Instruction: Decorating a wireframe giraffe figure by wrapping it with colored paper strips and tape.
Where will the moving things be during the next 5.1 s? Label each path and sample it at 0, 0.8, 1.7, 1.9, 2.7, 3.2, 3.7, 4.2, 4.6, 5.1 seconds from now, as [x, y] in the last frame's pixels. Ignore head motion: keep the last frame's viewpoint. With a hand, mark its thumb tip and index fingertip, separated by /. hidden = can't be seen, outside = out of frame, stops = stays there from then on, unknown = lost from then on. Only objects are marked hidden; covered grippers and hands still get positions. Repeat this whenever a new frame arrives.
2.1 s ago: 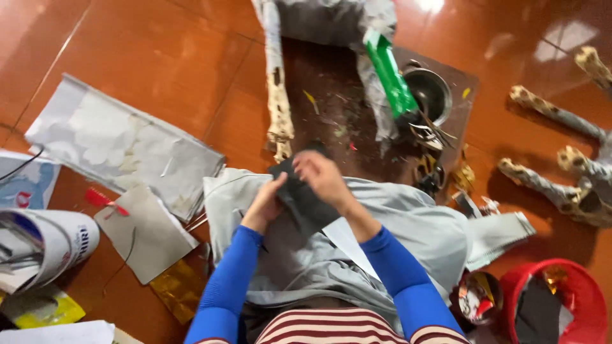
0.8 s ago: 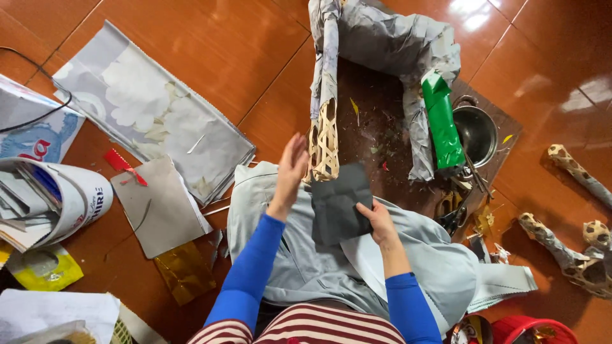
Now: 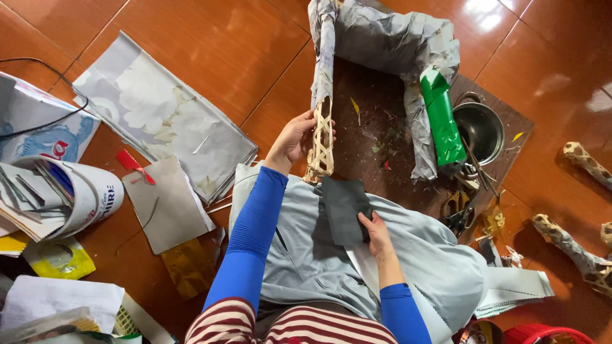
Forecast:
paper-wrapped wicker giraffe figure: [371, 42] [374, 54] [374, 54] [374, 54] [363, 50] [369, 51] [371, 53] [375, 51] [372, 51] [370, 59]
black paper sheet: [345, 210] [335, 197] [301, 172] [290, 147] [314, 155] [324, 167] [335, 175] [325, 171] [320, 173] [318, 170]
left hand: [316, 116]/[326, 112] [299, 134]/[298, 126] [284, 168]/[304, 167] [283, 162]/[309, 163] [317, 151]/[306, 141] [331, 143]/[309, 125] [337, 156]/[326, 129] [335, 152]/[327, 137] [321, 139]/[323, 129] [330, 151]/[325, 139]
right hand: [358, 213]/[355, 205] [359, 199]/[356, 185] [340, 207]/[344, 177] [332, 179]/[330, 172] [323, 148]/[331, 149] [329, 143]/[331, 146] [330, 192]/[326, 181] [339, 155]/[341, 145] [322, 127]/[338, 105] [315, 121]/[338, 91]

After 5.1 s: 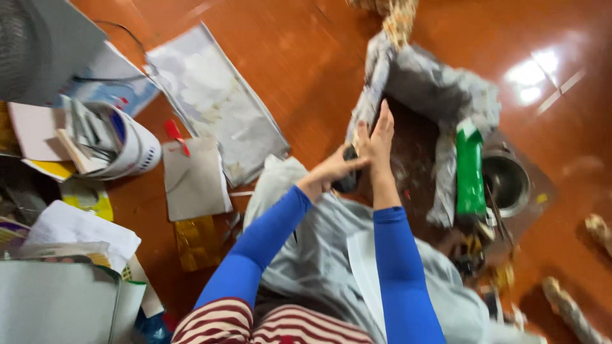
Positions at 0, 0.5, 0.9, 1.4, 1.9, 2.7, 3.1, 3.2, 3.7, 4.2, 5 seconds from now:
paper-wrapped wicker giraffe figure: [423, 84] [452, 76] [470, 75] [461, 81] [469, 79] [497, 58] [502, 54] [502, 53] [465, 61] [440, 57] [442, 70]
black paper sheet: [348, 174] [345, 159] [349, 157] [345, 161] [344, 160] [344, 157] [346, 157] [347, 158] [345, 162] [350, 155] [346, 164]
green paper strip with white back: [363, 272] [381, 279] [388, 283] [378, 282] [509, 283] [603, 209] [490, 222] [490, 223] [569, 198] [422, 164] [400, 159]
left hand: [366, 158]/[362, 147] [368, 151]/[361, 143] [371, 149]/[367, 149] [366, 149]/[363, 150] [366, 148]/[364, 147] [364, 143]/[362, 146] [366, 143]/[365, 143] [367, 144]/[367, 143] [366, 147]/[364, 146] [344, 107]/[356, 116] [332, 138]/[335, 143]
right hand: [358, 127]/[388, 104] [369, 261]/[383, 244] [371, 258]/[386, 253] [370, 266]/[378, 252] [483, 266]/[481, 257] [562, 187]/[565, 188] [477, 163]/[477, 160] [475, 166]/[471, 159] [536, 167]/[538, 149] [374, 142]/[378, 123] [377, 171]/[364, 169]

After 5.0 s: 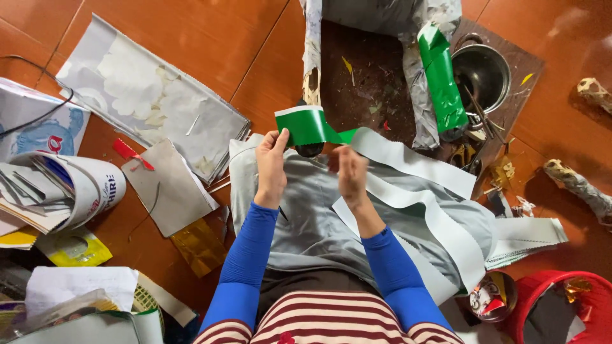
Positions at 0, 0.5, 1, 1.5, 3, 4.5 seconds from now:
paper-wrapped wicker giraffe figure: [359, 13] [359, 13] [359, 13] [361, 5] [370, 7] [372, 12]
green paper strip with white back: [349, 137] [337, 118] [343, 126] [348, 133] [293, 128] [347, 123]
left hand: [284, 131]/[290, 134] [287, 129]/[291, 130] [296, 133]/[297, 119] [326, 140]/[310, 121] [299, 146]/[306, 151] [334, 120]/[305, 93]
right hand: [341, 148]/[329, 149] [349, 126]/[347, 122] [348, 132]/[348, 128] [343, 142]/[338, 146] [314, 122]/[310, 110] [341, 115]/[335, 115]

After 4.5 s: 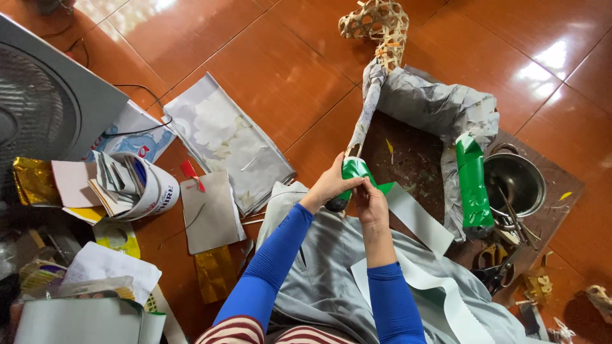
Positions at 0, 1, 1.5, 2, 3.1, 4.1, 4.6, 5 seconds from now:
paper-wrapped wicker giraffe figure: [416, 103] [412, 101] [413, 100] [421, 99] [412, 103] [417, 99] [421, 105] [430, 107]
green paper strip with white back: [373, 186] [373, 188] [345, 179] [342, 169] [355, 163] [345, 177] [347, 177] [354, 173]
left hand: [363, 179]/[343, 150] [350, 180]/[337, 152] [356, 187]/[341, 152] [336, 140]/[318, 105] [363, 167]/[353, 150] [360, 171]/[356, 152] [364, 173]/[345, 139] [356, 117]/[345, 79]
right hand: [368, 178]/[363, 177] [355, 177]/[345, 174] [346, 157]/[340, 161] [348, 154]/[345, 154] [378, 161]/[370, 159] [348, 144]/[342, 151] [351, 147]/[347, 148] [354, 149]/[370, 139]

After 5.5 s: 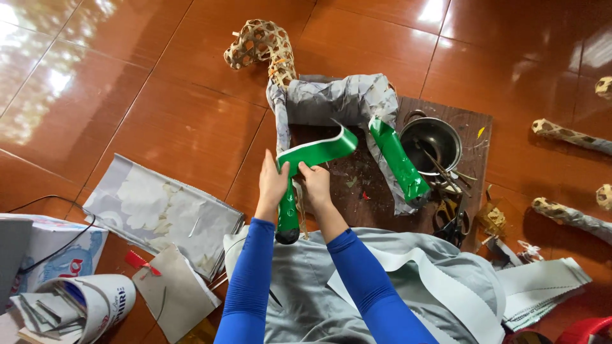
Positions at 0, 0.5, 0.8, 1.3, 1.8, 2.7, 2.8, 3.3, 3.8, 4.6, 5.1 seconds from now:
paper-wrapped wicker giraffe figure: [320, 102] [309, 94] [306, 101] [294, 94] [312, 99] [324, 92] [331, 86] [349, 97] [344, 101] [313, 106] [313, 106]
green paper strip with white back: [292, 170] [287, 175] [289, 200] [286, 196] [292, 178] [289, 190] [291, 183] [284, 195] [279, 198] [289, 188] [291, 196]
wooden glue stick: [442, 172] [442, 172] [442, 172] [442, 172] [442, 172] [442, 172] [442, 172] [452, 170] [430, 171] [290, 160] [300, 147]
left hand: [290, 163]/[272, 145] [291, 169]/[276, 157] [296, 177]/[276, 153] [269, 141]/[231, 113] [294, 149]/[277, 138] [278, 131]/[243, 107] [276, 132]/[251, 107] [289, 139]/[280, 118] [285, 139]/[283, 126] [273, 150]/[270, 126] [275, 158]/[270, 132]
right hand: [301, 162]/[295, 165] [304, 165]/[302, 178] [279, 153]/[275, 163] [273, 150]/[283, 141] [306, 147]/[300, 154] [281, 126]/[276, 126] [293, 124]/[292, 118] [462, 186]/[463, 183] [456, 200]/[453, 187] [317, 179]/[311, 169] [321, 166]/[316, 160]

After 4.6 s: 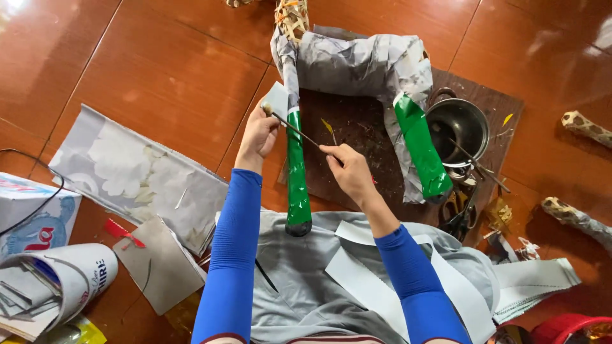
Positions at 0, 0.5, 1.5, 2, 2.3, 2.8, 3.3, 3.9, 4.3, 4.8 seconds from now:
paper-wrapped wicker giraffe figure: [339, 67] [339, 67] [339, 67] [333, 59] [336, 60] [333, 59] [324, 88] [317, 97] [237, 27] [240, 82]
black paper sheet: [298, 228] [298, 228] [298, 228] [298, 228] [298, 228] [298, 228] [298, 228] [314, 189] [351, 260] [314, 209]
green paper strip with white back: [295, 162] [296, 170] [296, 176] [296, 159] [298, 163] [302, 163] [306, 173] [299, 139] [322, 150] [302, 197]
wooden glue stick: [298, 132] [308, 117] [475, 163] stops
left hand: [280, 119]/[277, 91] [282, 128]/[276, 98] [256, 109]/[270, 96] [306, 145]/[282, 119] [306, 142]/[284, 117] [308, 143]/[286, 119] [282, 193]/[292, 189] [307, 193]/[315, 190] [242, 207]/[255, 173] [317, 161]/[293, 132]
right hand: [329, 156]/[323, 145] [334, 142]/[329, 135] [296, 111]/[302, 119] [301, 94]/[297, 104] [297, 106]/[293, 114] [306, 90]/[282, 97] [316, 166]/[294, 179] [320, 141]/[299, 151] [365, 191]/[320, 170] [342, 224]/[331, 224]

